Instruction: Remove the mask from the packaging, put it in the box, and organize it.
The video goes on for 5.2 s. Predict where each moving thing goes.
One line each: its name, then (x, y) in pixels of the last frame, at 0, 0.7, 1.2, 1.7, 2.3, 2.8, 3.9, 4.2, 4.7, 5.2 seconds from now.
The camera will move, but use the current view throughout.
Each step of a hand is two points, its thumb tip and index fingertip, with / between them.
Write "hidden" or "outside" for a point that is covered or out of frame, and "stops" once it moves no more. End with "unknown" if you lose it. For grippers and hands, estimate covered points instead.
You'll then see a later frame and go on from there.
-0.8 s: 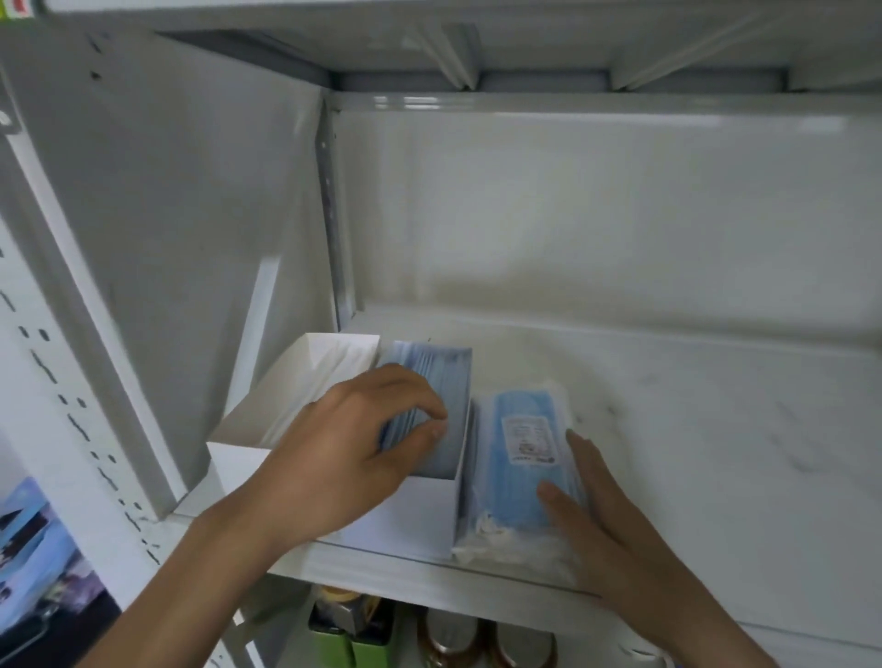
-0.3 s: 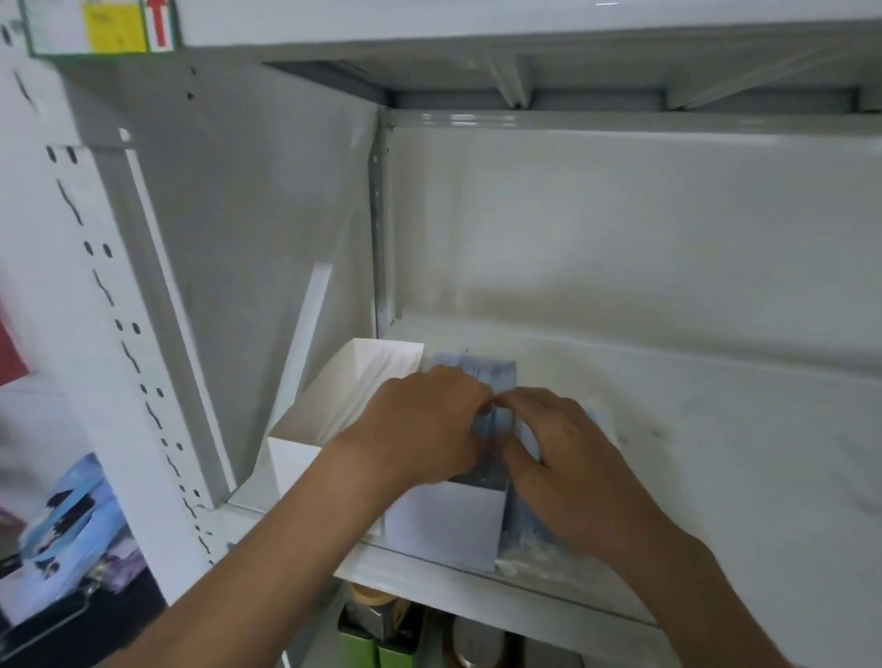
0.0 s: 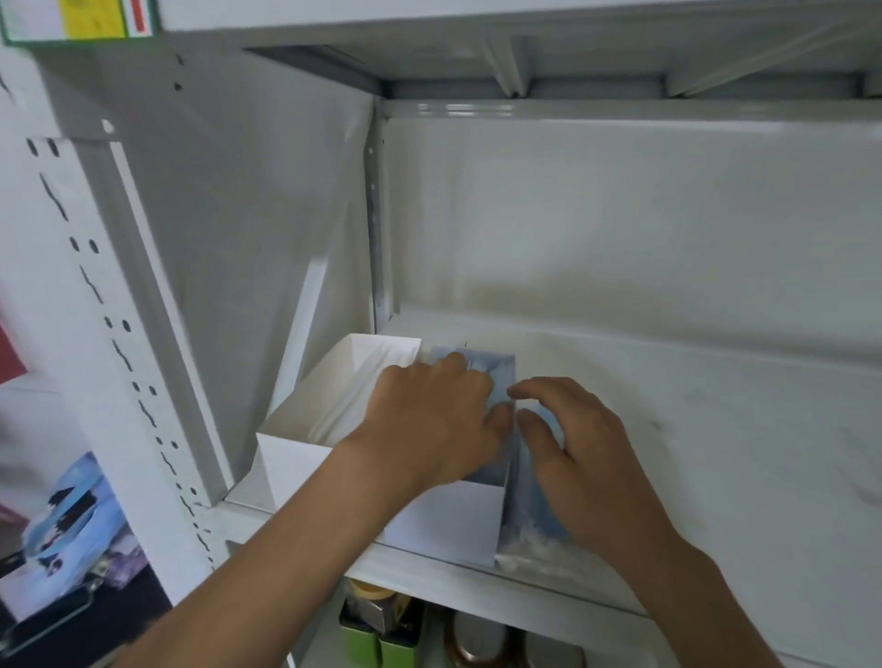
stack of blue masks: (469, 404) (469, 403) (471, 410) (460, 404) (455, 408) (457, 409) (450, 410) (443, 399) stops
stack of white masks: (356, 390) (356, 390) (356, 390) (356, 390) (356, 390) (356, 390) (371, 376) (374, 373) (380, 394) (380, 385)
left hand: (507, 398)/(475, 397) (491, 431)/(483, 381) (469, 401)/(463, 399) (434, 411)/(454, 415) (433, 419)/(449, 413) (452, 418)/(450, 405) (407, 390)/(425, 392) (381, 411)/(383, 433) (375, 424)/(410, 381) (388, 439)/(361, 411)
right hand: (527, 410)/(507, 394) (551, 439)/(521, 424) (488, 433)/(500, 417) (450, 406)/(469, 383) (464, 410)/(476, 411) (469, 419)/(458, 420) (458, 405)/(441, 394) (404, 426)/(380, 428) (403, 434)/(373, 422) (416, 436)/(381, 421)

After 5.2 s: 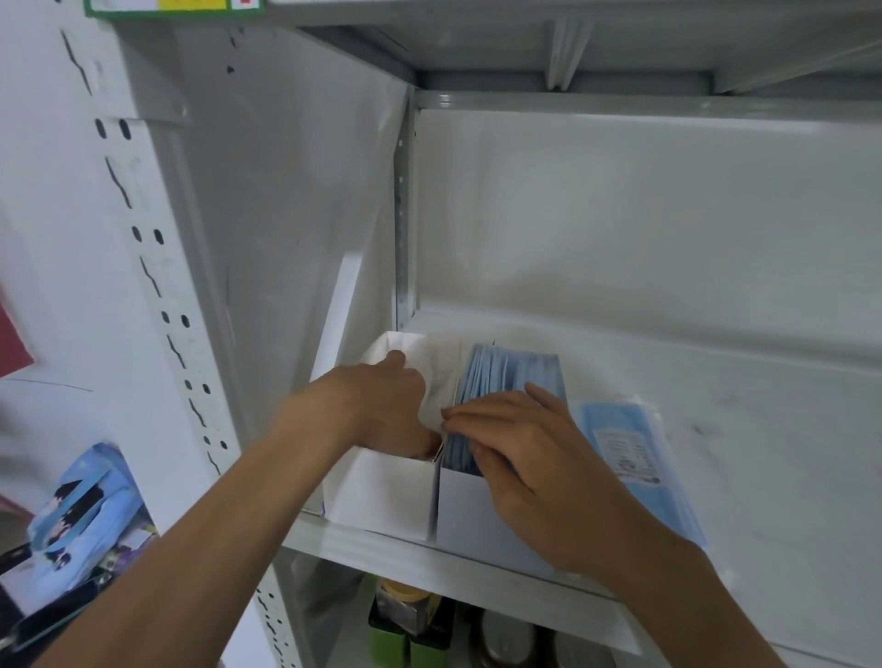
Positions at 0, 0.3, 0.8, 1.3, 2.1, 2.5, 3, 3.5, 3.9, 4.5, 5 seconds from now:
stack of white masks: (427, 386) (424, 381) (409, 402) (416, 398) (406, 386) (404, 397) (404, 394) (403, 397) (403, 395) (407, 400) (396, 396)
left hand: (438, 441)/(404, 412) (414, 422)/(415, 400) (413, 388)/(404, 385) (379, 406)/(382, 393) (423, 434)/(417, 436) (416, 384)/(416, 317) (404, 400)/(452, 398) (380, 398)/(399, 373) (406, 416)/(413, 388) (394, 380)/(420, 355) (376, 387)/(387, 362)
right hand: (477, 441)/(438, 424) (484, 442)/(433, 427) (476, 439)/(440, 424) (473, 437)/(435, 419) (481, 440)/(441, 419) (477, 436)/(439, 425) (455, 416)/(423, 396) (431, 407)/(421, 417) (423, 410)/(411, 382) (443, 410)/(411, 355) (508, 355)/(495, 336)

